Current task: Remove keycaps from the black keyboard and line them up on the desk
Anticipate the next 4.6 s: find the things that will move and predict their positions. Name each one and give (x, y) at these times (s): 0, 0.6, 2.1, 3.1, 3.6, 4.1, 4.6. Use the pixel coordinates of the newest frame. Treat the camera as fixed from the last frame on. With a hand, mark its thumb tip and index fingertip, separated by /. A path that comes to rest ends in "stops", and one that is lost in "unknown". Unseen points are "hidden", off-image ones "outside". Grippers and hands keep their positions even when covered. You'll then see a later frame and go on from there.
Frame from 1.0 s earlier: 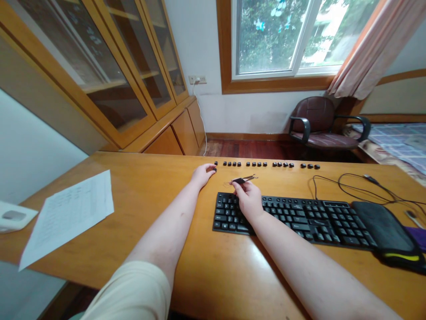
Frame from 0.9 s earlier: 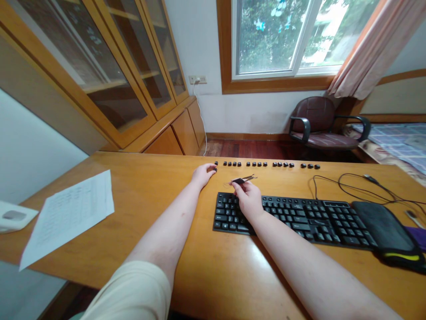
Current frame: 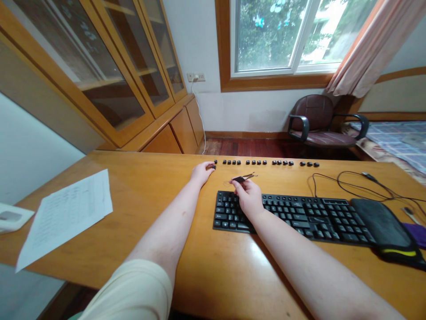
black wire keycap puller: (240, 180) (239, 180) (227, 185) (227, 190) (225, 192) (229, 188) (234, 182)
left hand: (214, 170)/(215, 164) (214, 169)/(214, 164) (220, 198)/(227, 197) (228, 202)/(230, 199) (227, 202)/(228, 200) (228, 202)/(230, 198) (225, 198)/(227, 191)
right hand: (234, 182)/(231, 181) (233, 182)/(230, 181) (225, 189)/(229, 197) (224, 193)/(227, 199) (224, 197)/(224, 198) (226, 191)/(228, 198) (229, 186)/(227, 190)

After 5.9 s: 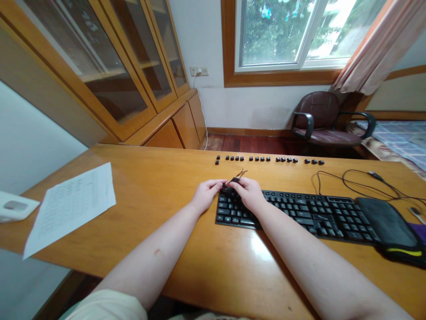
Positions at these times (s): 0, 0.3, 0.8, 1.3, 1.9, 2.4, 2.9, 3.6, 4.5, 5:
black wire keycap puller: (236, 180) (235, 180) (242, 176) (243, 175) (244, 174) (245, 175) (244, 175) (244, 175) (241, 176) (237, 180)
black keycap: (224, 186) (223, 185) (214, 182) (213, 181) (221, 160) stops
left hand: (224, 185)/(227, 182) (224, 184)/(225, 181) (217, 185)/(217, 181) (214, 183)/(215, 179) (222, 163)/(223, 161) (221, 163)/(223, 161) (221, 163)/(223, 162) (221, 165)/(223, 161) (234, 195)/(237, 189) (233, 198)/(234, 194)
right hand: (230, 184)/(226, 185) (230, 183)/(227, 184) (235, 178)/(232, 180) (237, 177)/(234, 179) (238, 178)/(234, 179) (238, 178)/(235, 179) (238, 178)/(234, 179) (238, 178)/(234, 179) (238, 180)/(238, 185) (234, 185)/(237, 191)

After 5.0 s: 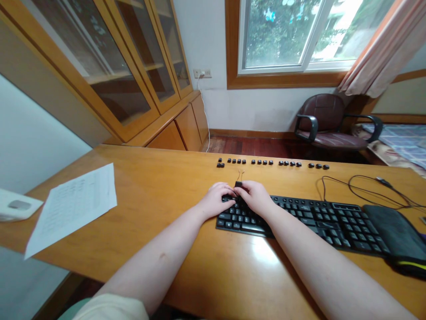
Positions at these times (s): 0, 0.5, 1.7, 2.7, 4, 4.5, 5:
black wire keycap puller: (238, 184) (234, 192) (246, 182) (246, 184) (243, 188) (251, 182) (251, 182)
black keycap: hidden hidden (235, 190) (235, 188) (230, 188) (224, 157) (227, 163)
left hand: (235, 202)/(236, 198) (235, 202)/(235, 199) (234, 196)/(236, 189) (232, 192)/(234, 187) (231, 192)/(230, 183) (225, 159)/(229, 153) (227, 165)/(230, 156)
right hand: (235, 188)/(239, 195) (232, 197)/(233, 200) (240, 186)/(238, 189) (239, 187)/(234, 189) (238, 192)/(233, 192) (245, 185)/(240, 184) (245, 185)/(240, 185)

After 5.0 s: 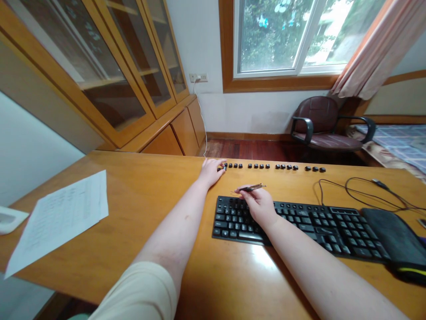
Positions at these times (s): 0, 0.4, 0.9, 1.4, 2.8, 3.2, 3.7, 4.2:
left hand: (224, 170)/(227, 161) (223, 172)/(225, 162) (224, 172)/(226, 162) (222, 171)/(224, 161) (222, 171)/(225, 164) (224, 171)/(226, 165) (222, 170)/(225, 163) (218, 173)/(219, 166)

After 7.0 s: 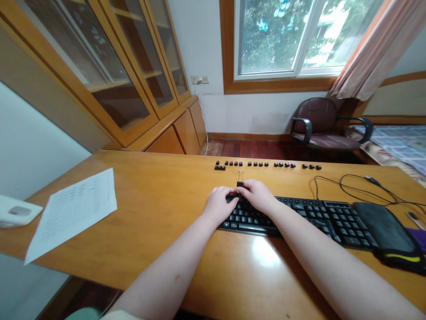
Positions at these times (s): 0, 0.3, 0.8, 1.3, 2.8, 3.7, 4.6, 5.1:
black wire keycap puller: (240, 184) (241, 185) (235, 199) (244, 186) (244, 191) (248, 196) (240, 206) (242, 197)
black keycap: hidden hidden hidden (238, 199) (235, 193) (235, 195) (233, 193) (229, 187)
left hand: (237, 200)/(236, 194) (238, 203)/(237, 198) (235, 205)/(236, 201) (239, 204)/(238, 199) (234, 195)/(236, 192) (234, 193)/(235, 193) (233, 194)/(235, 190) (229, 191)/(230, 185)
right hand: (237, 188)/(240, 195) (238, 190)/(241, 198) (234, 203)/(235, 203) (241, 191)/(241, 196) (239, 194)/(233, 194) (240, 199)/(234, 197) (242, 202)/(231, 201) (241, 199)/(234, 197)

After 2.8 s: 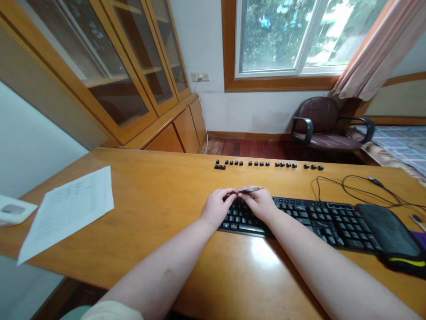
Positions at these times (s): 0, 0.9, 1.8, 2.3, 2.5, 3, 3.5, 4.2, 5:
black wire keycap puller: (245, 191) (249, 197) (241, 207) (242, 197) (253, 193) stops
black keycap: (235, 194) (235, 195) (233, 193) (229, 188) (228, 179) (228, 164) (228, 167) stops
left hand: (235, 195)/(237, 192) (234, 193)/(236, 193) (233, 195)/(235, 190) (229, 191)/(230, 185) (227, 181)/(229, 175) (228, 166)/(231, 161) stops
right hand: (239, 194)/(234, 195) (241, 200)/(234, 198) (243, 203)/(231, 201) (241, 200)/(235, 198) (244, 194)/(239, 192) stops

